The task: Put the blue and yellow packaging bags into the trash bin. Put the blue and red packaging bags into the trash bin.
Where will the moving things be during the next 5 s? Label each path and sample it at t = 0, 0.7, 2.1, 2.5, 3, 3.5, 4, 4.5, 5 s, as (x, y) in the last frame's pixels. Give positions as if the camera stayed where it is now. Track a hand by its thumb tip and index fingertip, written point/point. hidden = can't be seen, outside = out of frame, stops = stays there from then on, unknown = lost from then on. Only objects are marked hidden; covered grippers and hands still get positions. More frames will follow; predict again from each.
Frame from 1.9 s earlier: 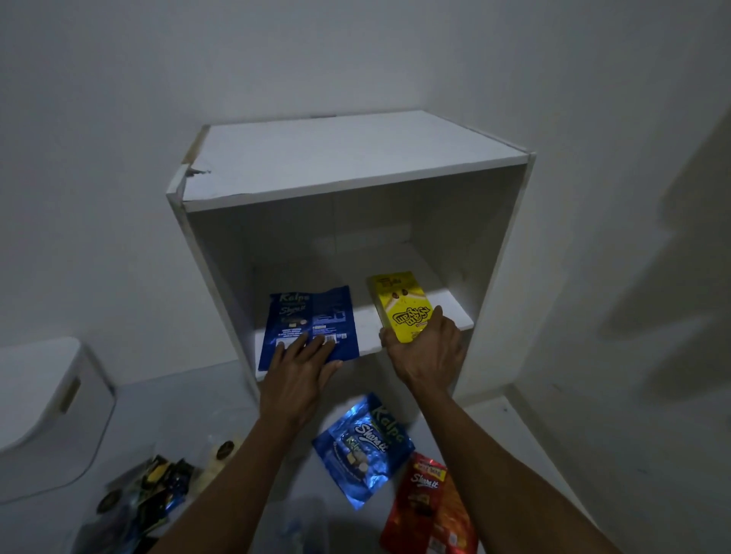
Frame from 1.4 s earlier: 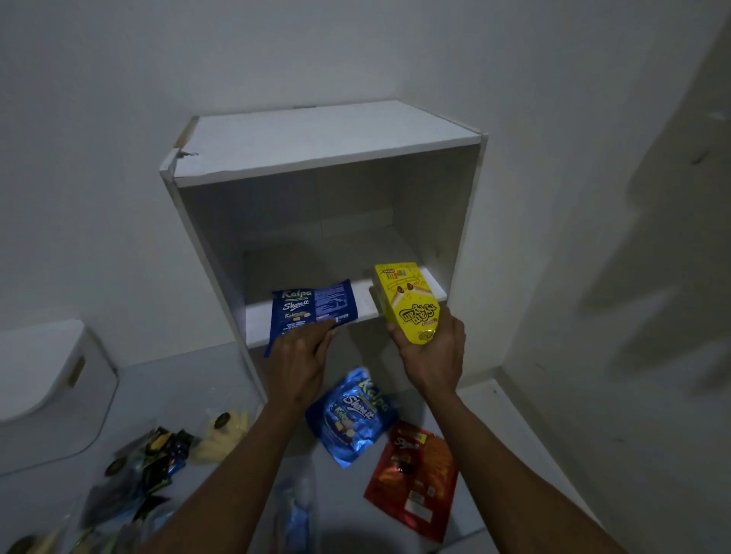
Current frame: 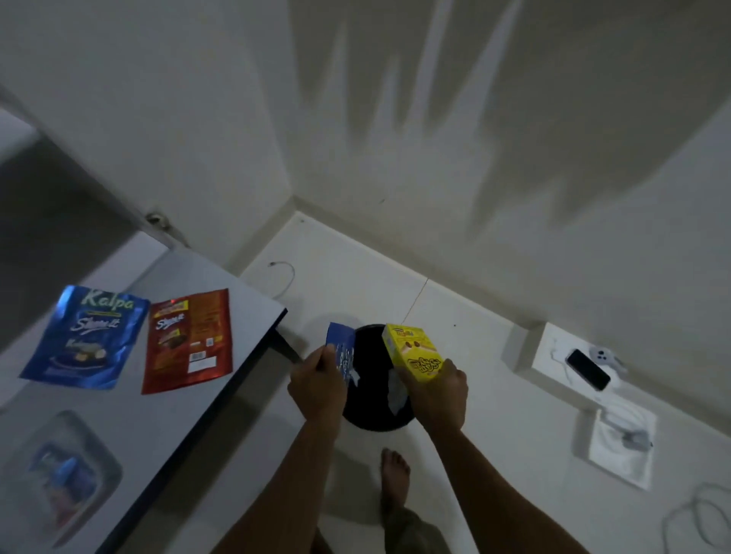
dark blue snack pouch: (339, 348) (375, 389) stops
shiny blue Kalpa pouch: (88, 336) (88, 336) (88, 336) (88, 336) (97, 329) (103, 331) (69, 337) (77, 362) (242, 296)
red snack pouch: (188, 339) (188, 339) (188, 339) (188, 339) (183, 348) (184, 345) (195, 346) (189, 333) (338, 284)
left hand: (328, 346)/(336, 367) (358, 336)/(351, 339) (84, 463)/(71, 458) (41, 368)/(38, 369) (60, 337)/(38, 338) (58, 340)/(44, 348) (26, 347)/(23, 355) (65, 357)/(50, 363) (222, 273)/(222, 283)
right hand: (398, 365)/(434, 370) (396, 346)/(421, 350) (177, 377)/(194, 353) (144, 321)/(163, 292) (163, 318)/(163, 289) (160, 310)/(167, 306) (185, 309)/(204, 304) (198, 284)/(210, 295) (362, 235)/(376, 240)

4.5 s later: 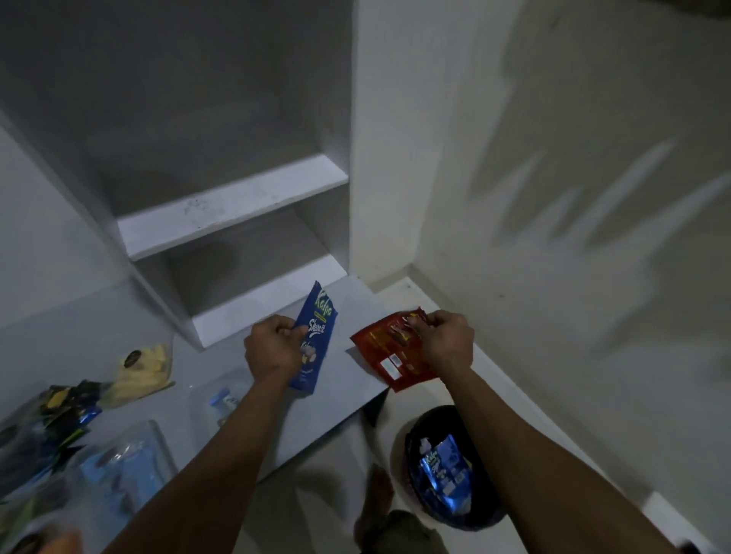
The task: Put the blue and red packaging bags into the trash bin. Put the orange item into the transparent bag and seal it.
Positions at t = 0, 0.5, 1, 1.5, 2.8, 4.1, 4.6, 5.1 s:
shiny blue Kalpa pouch: (314, 337) (450, 334) (508, 401) (516, 433) hidden hidden hidden hidden
red snack pouch: (395, 347) (531, 354) (544, 428) (531, 453) hidden hidden hidden hidden
clear zip bag of orange snacks: (46, 543) (46, 543) (46, 543) (46, 543) (46, 543) (46, 543) outside outside
left hand: (306, 330)/(300, 331) (442, 312)/(440, 319) (495, 390)/(495, 401) (499, 414)/(487, 418) outside outside outside outside
right hand: (411, 314)/(417, 325) (567, 323)/(571, 331) (575, 408)/(566, 422) (540, 423)/(541, 431) (278, 553)/(288, 541) (38, 482)/(46, 479) (19, 484)/(16, 489) outside

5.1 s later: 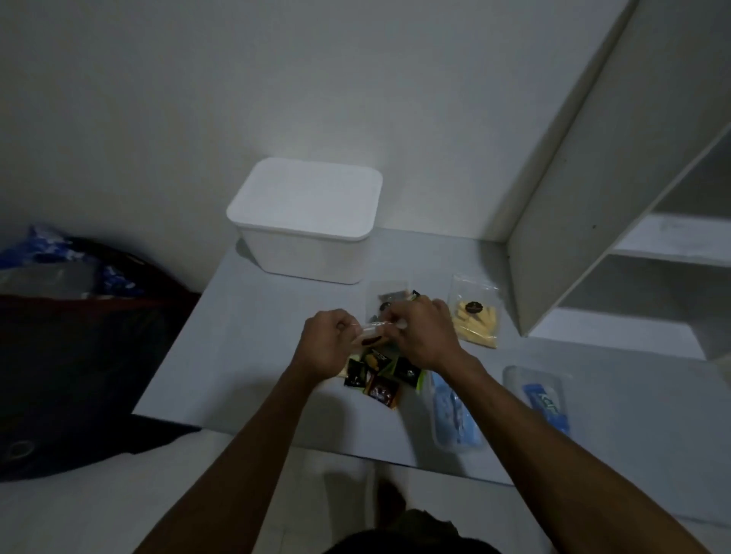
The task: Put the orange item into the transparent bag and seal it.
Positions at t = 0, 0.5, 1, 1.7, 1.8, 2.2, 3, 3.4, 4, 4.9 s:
clear zip bag of orange snacks: (371, 340) (357, 355) (359, 335) (371, 322) (371, 321) (385, 310) (379, 310) (380, 301) (392, 301) (377, 319)
left hand: (354, 328)/(358, 333) (337, 297)/(341, 300) (337, 259)/(343, 269) (352, 249)/(356, 256) (355, 247)/(358, 254) (363, 244)/(366, 251) (357, 245)/(359, 249) (353, 238)/(357, 241) (375, 235)/(381, 242) (382, 242)/(376, 273)
right hand: (379, 322)/(380, 320) (358, 295)/(361, 297) (353, 260)/(360, 265) (375, 250)/(380, 254) (384, 251)/(389, 255) (403, 249)/(410, 255) (417, 253)/(423, 258) (425, 249)/(427, 254) (420, 244)/(422, 253) (389, 257)/(389, 279)

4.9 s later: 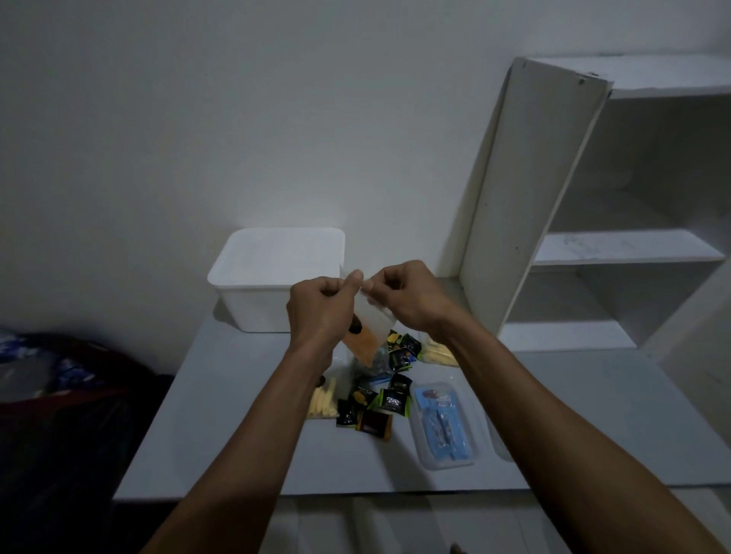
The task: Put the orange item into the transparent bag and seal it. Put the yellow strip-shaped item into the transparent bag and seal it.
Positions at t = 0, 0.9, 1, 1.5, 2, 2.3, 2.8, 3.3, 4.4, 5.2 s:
clear zip bag of orange snacks: (363, 328) (348, 325) (346, 332) (353, 336) (348, 340) (353, 327) (374, 321) (403, 306) (385, 265) (379, 265)
left hand: (358, 268)/(357, 294) (341, 301)/(350, 309) (345, 300)/(350, 311) (338, 317)/(346, 313) (340, 314)/(345, 307) (349, 307)/(354, 307) (354, 271)/(356, 272) (383, 271)/(382, 277) (370, 253)/(369, 253) (368, 275)/(367, 280)
right hand: (365, 279)/(367, 298) (358, 294)/(359, 311) (358, 295)/(359, 312) (365, 319)/(363, 331) (351, 304)/(354, 328) (367, 304)/(366, 321) (410, 265)/(410, 276) (430, 268)/(430, 273) (397, 247)/(400, 253) (388, 291)/(391, 288)

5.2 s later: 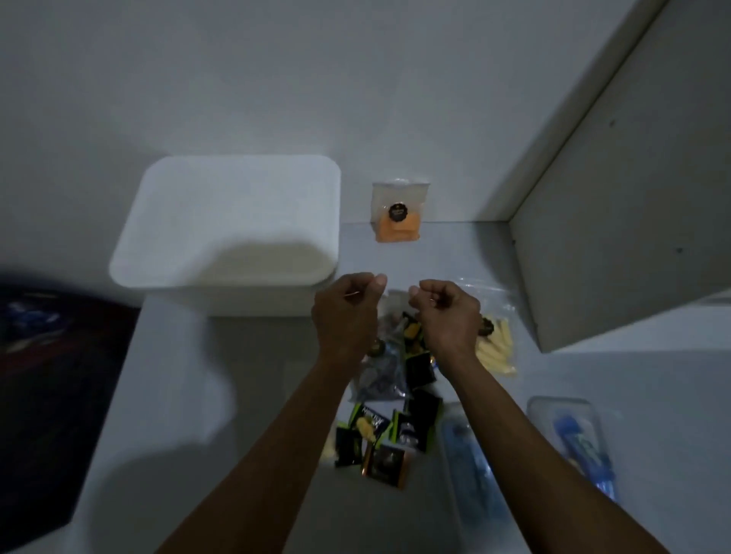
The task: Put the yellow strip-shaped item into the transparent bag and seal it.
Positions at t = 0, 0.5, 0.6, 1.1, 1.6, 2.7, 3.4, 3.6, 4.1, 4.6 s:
clear zip bag of yellow sticks: (328, 448) (328, 448) (328, 448) (302, 406) (251, 408) (379, 423) (418, 411) (419, 403) (425, 391) (437, 388)
left hand: (382, 276)/(381, 283) (288, 398)/(267, 389) (291, 398)/(270, 389) (285, 386)/(281, 389) (206, 343)/(216, 343) (325, 290)/(334, 307) (350, 270)/(359, 281) (352, 267)/(358, 272) (357, 266)/(366, 276) (368, 257)/(372, 273)
right hand: (413, 288)/(418, 286) (343, 395)/(341, 389) (332, 397)/(338, 380) (314, 385)/(330, 364) (287, 352)/(290, 360) (341, 286)/(353, 291) (398, 265)/(402, 272) (420, 267)/(422, 277) (451, 259)/(456, 273) (486, 257)/(496, 266)

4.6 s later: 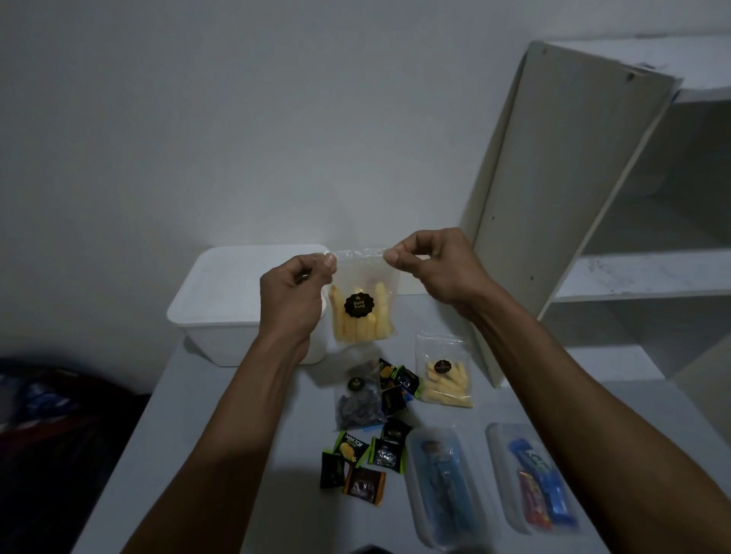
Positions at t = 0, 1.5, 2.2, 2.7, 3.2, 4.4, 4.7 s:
clear zip bag of yellow sticks: (360, 300) (351, 309) (347, 331) (321, 347) (362, 345) (427, 279) (426, 279)
left hand: (331, 255)/(333, 261) (344, 277)/(348, 287) (341, 292)/(344, 309) (305, 302)/(305, 305) (338, 307)/(338, 307) (412, 262)/(409, 267) (411, 265)/(408, 271)
right hand: (385, 254)/(391, 258) (362, 289)/(363, 301) (360, 298)/(361, 315) (356, 307)/(357, 313) (396, 317)/(397, 321) (445, 265)/(446, 266) (450, 272)/(450, 273)

